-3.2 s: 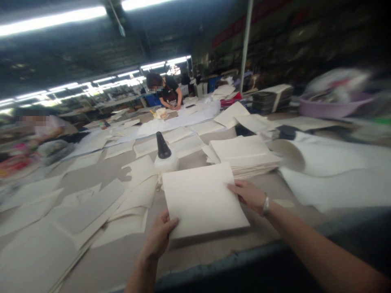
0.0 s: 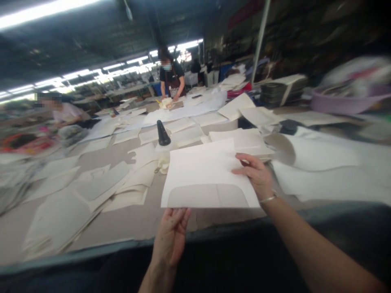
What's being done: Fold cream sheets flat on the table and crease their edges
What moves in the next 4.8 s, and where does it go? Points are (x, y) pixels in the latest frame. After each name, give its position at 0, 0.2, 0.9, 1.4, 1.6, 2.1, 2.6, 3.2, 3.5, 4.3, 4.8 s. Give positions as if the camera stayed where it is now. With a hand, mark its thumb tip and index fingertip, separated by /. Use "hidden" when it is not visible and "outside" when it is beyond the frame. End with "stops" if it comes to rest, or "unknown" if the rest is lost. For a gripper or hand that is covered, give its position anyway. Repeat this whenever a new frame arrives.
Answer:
cream embossed sheet: (206, 177) (205, 178) (195, 179) (197, 179) (198, 183) (198, 187) (201, 188) (195, 209) (194, 208) (196, 209) (197, 210)
left hand: (182, 208)/(174, 195) (177, 207)/(174, 202) (175, 207)/(169, 201) (176, 208)/(170, 199) (174, 207)/(168, 198) (150, 213)/(144, 204) (147, 208)/(147, 205) (166, 199)/(165, 200) (164, 196)/(164, 196) (164, 201)/(165, 200) (177, 208)/(170, 199)
right hand: (234, 172)/(237, 164) (232, 171)/(235, 162) (231, 174)/(227, 177) (232, 175)/(227, 175) (232, 177)/(226, 176) (233, 180)/(226, 176) (228, 178)/(225, 177) (203, 234)/(190, 209) (194, 247)/(185, 234) (186, 228)/(178, 213) (178, 214)/(176, 196)

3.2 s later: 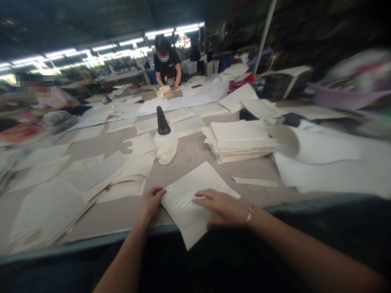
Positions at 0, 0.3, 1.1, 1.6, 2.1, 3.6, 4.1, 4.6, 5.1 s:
cream embossed sheet: (197, 199) (195, 199) (198, 199) (198, 201) (194, 204) (162, 187) (191, 200) (187, 192) (184, 191)
left hand: (165, 190)/(164, 191) (164, 187)/(163, 187) (164, 192)/(164, 191) (177, 199)/(170, 190) (168, 195)/(164, 187) (150, 221)/(158, 209) (161, 185)/(169, 180) (162, 183)/(164, 180) (159, 186)/(159, 179)
right hand: (207, 224)/(192, 199) (197, 237)/(187, 225) (188, 219)/(179, 204) (178, 204)/(176, 187) (196, 176)/(203, 162) (191, 195)/(181, 179) (192, 173)/(184, 168) (180, 236)/(170, 215) (175, 225)/(175, 223)

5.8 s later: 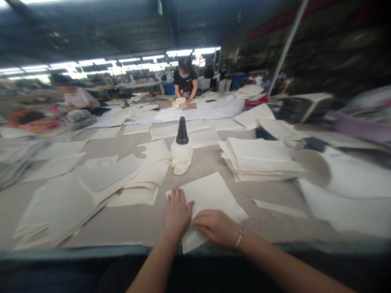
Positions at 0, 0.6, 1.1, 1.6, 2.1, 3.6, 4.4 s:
cream embossed sheet: (205, 206) (203, 211) (206, 209) (200, 211) (202, 210) (204, 217) (213, 218)
flat cream creasing stick: (279, 209) (279, 209) (279, 209) (279, 209) (279, 209) (274, 205) (267, 207)
left hand: (191, 203)/(184, 192) (181, 209)/(184, 202) (184, 205)/(183, 200) (183, 208)/(182, 201) (180, 197)/(174, 189) (195, 211)/(185, 194) (240, 207)/(239, 195)
right hand: (198, 227)/(193, 226) (184, 202)/(183, 188) (186, 204)/(185, 189) (207, 183)/(214, 172) (228, 200)/(227, 189) (270, 209)/(265, 194) (275, 193)/(261, 182)

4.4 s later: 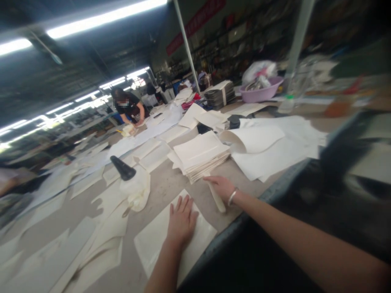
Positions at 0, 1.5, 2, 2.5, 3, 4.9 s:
cream embossed sheet: (174, 240) (180, 236) (165, 240) (159, 247) (158, 248) (152, 254)
flat cream creasing stick: (216, 196) (194, 185) (191, 185) (177, 201) (176, 206) hidden
left hand: (194, 212)/(192, 200) (179, 203)/(175, 203) (164, 201)/(166, 203) (175, 220)/(180, 212) (175, 220)/(179, 214) (176, 233)/(183, 227)
right hand: (213, 183)/(203, 178) (196, 186)/(198, 193) (195, 187)/(194, 188) (184, 201)/(181, 201) (183, 207)/(180, 206) unknown

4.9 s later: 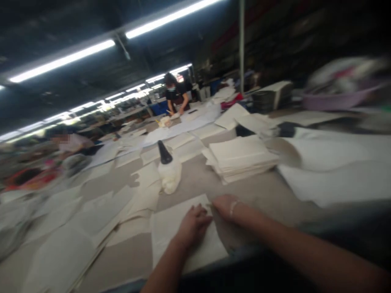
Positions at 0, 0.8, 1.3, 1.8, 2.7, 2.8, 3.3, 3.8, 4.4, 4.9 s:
cream embossed sheet: (185, 234) (189, 230) (189, 227) (188, 232) (189, 231) (189, 231) (189, 232) (188, 233) (191, 234) (195, 243)
flat cream creasing stick: hidden (210, 195) (209, 199) (217, 225) (215, 209) (213, 198) (220, 230) (222, 251) (229, 200) (218, 204)
left hand: (210, 225)/(216, 223) (207, 233)/(215, 230) (207, 233)/(215, 229) (208, 233)/(214, 231) (209, 232)/(213, 230) (209, 232)/(213, 230) (210, 232)/(214, 231) (205, 224)/(208, 220) (190, 198)/(184, 205) (213, 246)/(216, 227)

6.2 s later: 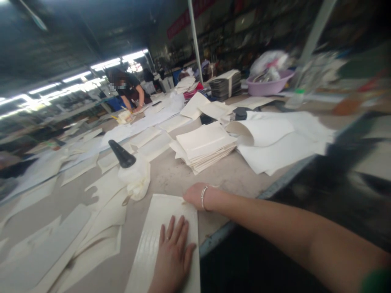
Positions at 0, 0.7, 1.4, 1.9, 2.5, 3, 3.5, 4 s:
cream embossed sheet: (169, 243) (169, 243) (170, 245) (180, 230) stops
flat cream creasing stick: (185, 201) (187, 203) (189, 194) (187, 184) (188, 194) (187, 193) (194, 209) (192, 203)
left hand: (188, 243)/(190, 222) (188, 243)/(190, 222) (182, 277)/(193, 242) (210, 256)/(203, 224) (202, 255)/(202, 224) (201, 254)/(202, 225) (200, 254)/(203, 226) (194, 258)/(204, 237)
right hand: (191, 201)/(189, 201) (191, 201)/(189, 201) (193, 193)/(193, 193) (191, 185)/(193, 186) (195, 193)/(194, 196) (193, 191)/(192, 193) (201, 207)/(200, 208) (199, 203)/(197, 205)

